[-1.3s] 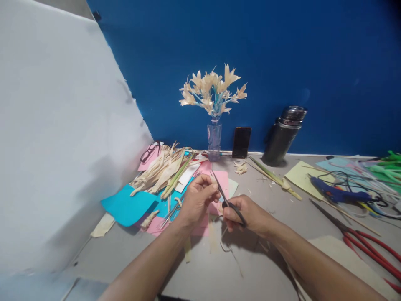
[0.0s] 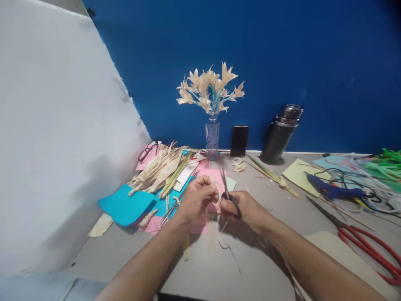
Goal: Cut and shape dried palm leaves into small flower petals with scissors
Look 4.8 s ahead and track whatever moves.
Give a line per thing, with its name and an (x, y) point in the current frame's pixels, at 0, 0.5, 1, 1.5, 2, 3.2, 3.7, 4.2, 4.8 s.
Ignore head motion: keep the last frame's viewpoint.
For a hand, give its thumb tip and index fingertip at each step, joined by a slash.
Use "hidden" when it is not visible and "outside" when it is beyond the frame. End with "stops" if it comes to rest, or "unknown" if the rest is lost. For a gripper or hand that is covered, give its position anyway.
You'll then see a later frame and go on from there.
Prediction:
small black-handled scissors: (226, 192) (239, 180) (243, 179) (244, 180) (241, 179) (266, 161) (247, 168) (241, 172) (233, 178)
small dried leaf petal: (213, 185) (225, 199) (227, 200) (229, 196) (228, 196) (239, 158) hidden hidden hidden
left hand: (219, 187)/(213, 189) (226, 205)/(225, 204) (229, 205)/(222, 202) (231, 200)/(225, 201) (230, 196)/(225, 200) (241, 158)/(236, 157) (264, 183)/(265, 170) (250, 190)/(254, 171) (252, 196)/(247, 185)
right hand: (219, 203)/(225, 211) (225, 200)/(227, 190) (230, 195)/(234, 189) (230, 192)/(233, 189) (229, 193)/(232, 189) (256, 165)/(257, 173) (249, 185)/(248, 185) (246, 189)/(247, 190) (239, 191)/(233, 190)

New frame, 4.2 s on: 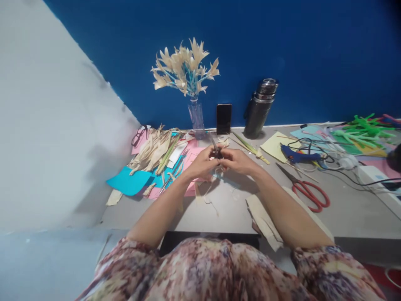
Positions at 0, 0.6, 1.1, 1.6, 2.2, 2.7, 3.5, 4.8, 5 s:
small black-handled scissors: (216, 150) (206, 156) (214, 161) (212, 173) (205, 175) stops
pale dried palm leaf strip: (198, 194) (198, 194) (198, 185) (197, 175) (206, 168) (207, 169) (210, 169) (207, 162) (209, 163)
left hand: (223, 162)/(228, 148) (220, 167)/(219, 159) (196, 181)/(193, 185) (204, 164)/(201, 166) (208, 171)/(206, 173) (207, 170)/(206, 175) (206, 172)/(205, 179) (207, 166)/(205, 173) (209, 168)/(206, 176)
right hand: (221, 162)/(222, 163) (213, 164)/(211, 164) (224, 166)/(223, 167) (222, 175)/(222, 177) (209, 167)/(210, 170) (212, 169)/(208, 168) (218, 162)/(218, 164) (207, 168)/(207, 171) (209, 169)/(209, 171)

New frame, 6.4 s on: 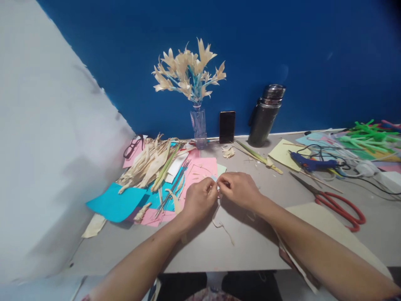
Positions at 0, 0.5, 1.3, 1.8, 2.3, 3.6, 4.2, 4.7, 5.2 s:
pale dried palm leaf strip: (217, 186) (218, 180) (216, 177) (217, 183) (218, 194) (218, 190) (224, 195) (215, 186) (214, 186)
right hand: (221, 183)/(221, 187) (229, 177)/(224, 175) (217, 183)/(216, 186) (222, 184)/(217, 187) (222, 182)/(220, 184) (221, 189)/(219, 196) (221, 189)/(219, 198) (220, 191)/(218, 198) (216, 191)/(216, 195)

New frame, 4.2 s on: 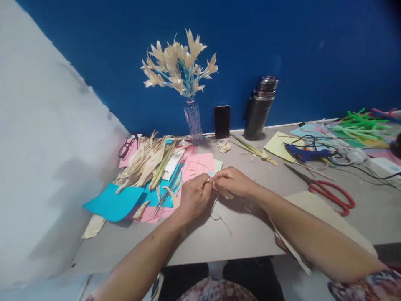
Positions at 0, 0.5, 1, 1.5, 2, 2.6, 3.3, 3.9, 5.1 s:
pale dried palm leaf strip: (221, 189) (212, 181) (210, 181) (209, 180) (211, 180) (214, 183) (214, 185) (215, 182) (211, 183)

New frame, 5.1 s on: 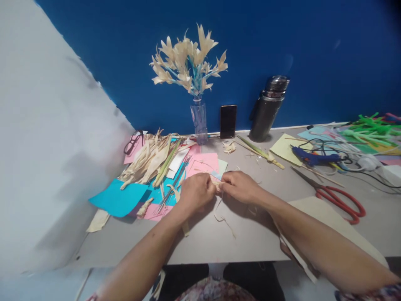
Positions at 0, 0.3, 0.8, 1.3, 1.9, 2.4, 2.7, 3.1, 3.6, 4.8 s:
pale dried palm leaf strip: (216, 184) (217, 183) (217, 183) (221, 173) (218, 183) (216, 180) (223, 180) (221, 182) (223, 175) (218, 171)
left hand: (209, 183)/(209, 189) (212, 183)/(213, 188) (213, 181)/(216, 185) (207, 178)/(209, 183) (217, 188)/(216, 199) (216, 184)/(215, 197) (217, 184)/(217, 198) (219, 183)/(218, 196) (219, 179)/(218, 192) (221, 177)/(220, 185)
right hand: (223, 185)/(227, 194) (221, 184)/(226, 194) (222, 181)/(224, 190) (237, 170)/(232, 172) (220, 184)/(222, 187) (223, 182)/(217, 177) (233, 169)/(230, 169) (227, 180)/(224, 185) (225, 181)/(223, 183) (222, 176)/(222, 180)

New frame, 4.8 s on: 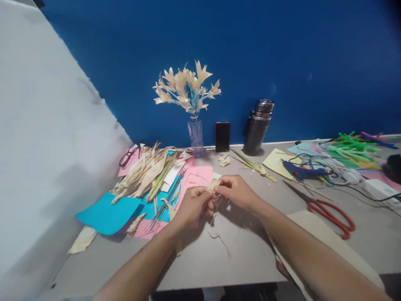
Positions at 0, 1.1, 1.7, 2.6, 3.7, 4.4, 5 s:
small black-handled scissors: (221, 193) (221, 193) (220, 194) (218, 189) (219, 196) (224, 176) (232, 170)
pale dried palm leaf strip: (213, 185) (219, 178) (206, 185) (195, 172) (199, 192) (211, 187) (219, 193)
left hand: (215, 191)/(214, 199) (199, 191)/(202, 193) (210, 187)/(207, 187) (195, 177)/(194, 182) (201, 184)/(200, 188) (212, 189)/(207, 190) (218, 196)/(214, 197)
right hand: (217, 190)/(216, 193) (231, 172)/(230, 177) (230, 190)/(228, 193) (219, 204)/(222, 197) (224, 204)/(230, 204) (213, 191)/(216, 183) (222, 184)/(224, 181)

